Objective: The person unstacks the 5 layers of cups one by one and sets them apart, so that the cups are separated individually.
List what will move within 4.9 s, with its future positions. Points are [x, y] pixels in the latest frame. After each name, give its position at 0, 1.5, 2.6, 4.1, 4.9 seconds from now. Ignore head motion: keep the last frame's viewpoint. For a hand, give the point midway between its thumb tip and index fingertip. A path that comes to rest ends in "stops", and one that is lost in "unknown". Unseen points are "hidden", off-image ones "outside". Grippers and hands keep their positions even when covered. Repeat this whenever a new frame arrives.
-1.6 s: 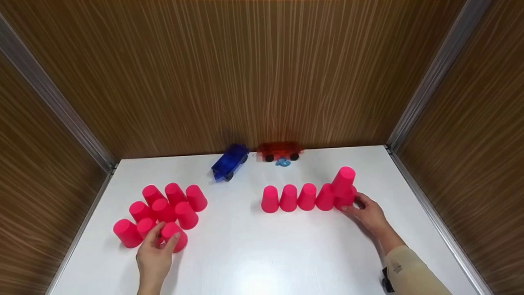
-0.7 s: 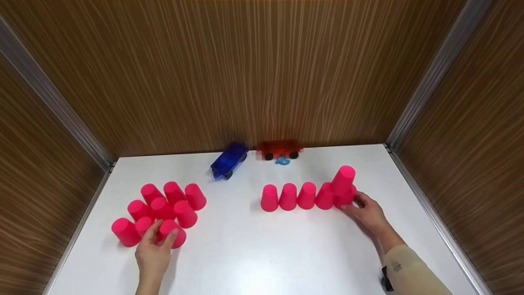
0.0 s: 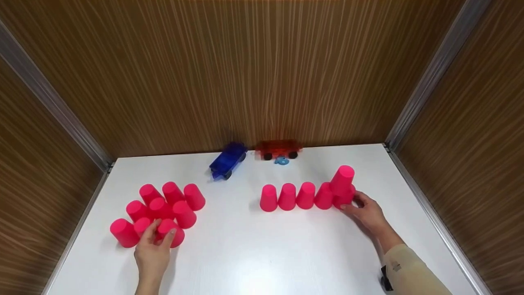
pink plastic cup: [342, 179] [342, 179] [343, 177] [226, 183] [217, 196]
left hand: [170, 222] [247, 167] [351, 168] [231, 173] [222, 185]

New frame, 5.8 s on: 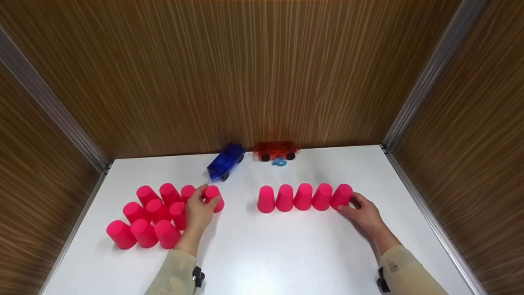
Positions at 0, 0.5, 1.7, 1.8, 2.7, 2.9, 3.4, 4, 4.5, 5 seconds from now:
pink plastic cup: [266, 199] [266, 199] [266, 199] [266, 199] [258, 204] [248, 207] [224, 212] [207, 216] [204, 216] [203, 216]
left hand: [217, 188] [218, 188] [265, 185] [269, 187] [262, 194] [251, 197] [227, 202] [210, 207] stops

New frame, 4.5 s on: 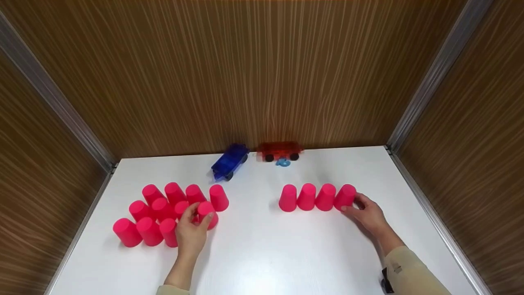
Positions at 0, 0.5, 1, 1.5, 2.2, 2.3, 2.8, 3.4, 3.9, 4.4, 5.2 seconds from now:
pink plastic cup: [288, 197] [288, 197] [288, 197] [288, 197] [288, 197] [288, 197] [288, 198] [265, 204] [239, 218] [217, 231] [201, 234]
left hand: [209, 206] [210, 206] [208, 206] [231, 188] [295, 184] [296, 185] [295, 187] [271, 193] [242, 207] [220, 219] [205, 223]

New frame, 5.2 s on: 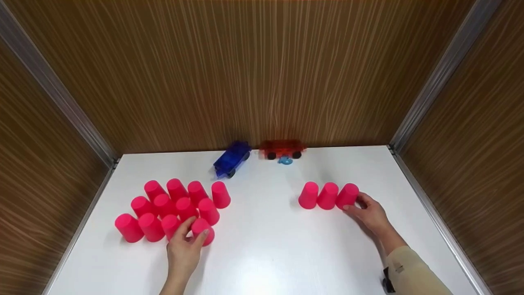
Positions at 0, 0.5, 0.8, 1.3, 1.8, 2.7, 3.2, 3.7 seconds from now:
pink plastic cup: [309, 195] [309, 195] [309, 195] [309, 195] [309, 195] [310, 195] [287, 196] [255, 194]
left hand: [206, 220] [205, 220] [205, 220] [219, 201] [296, 178] [316, 186] [292, 187] [259, 186]

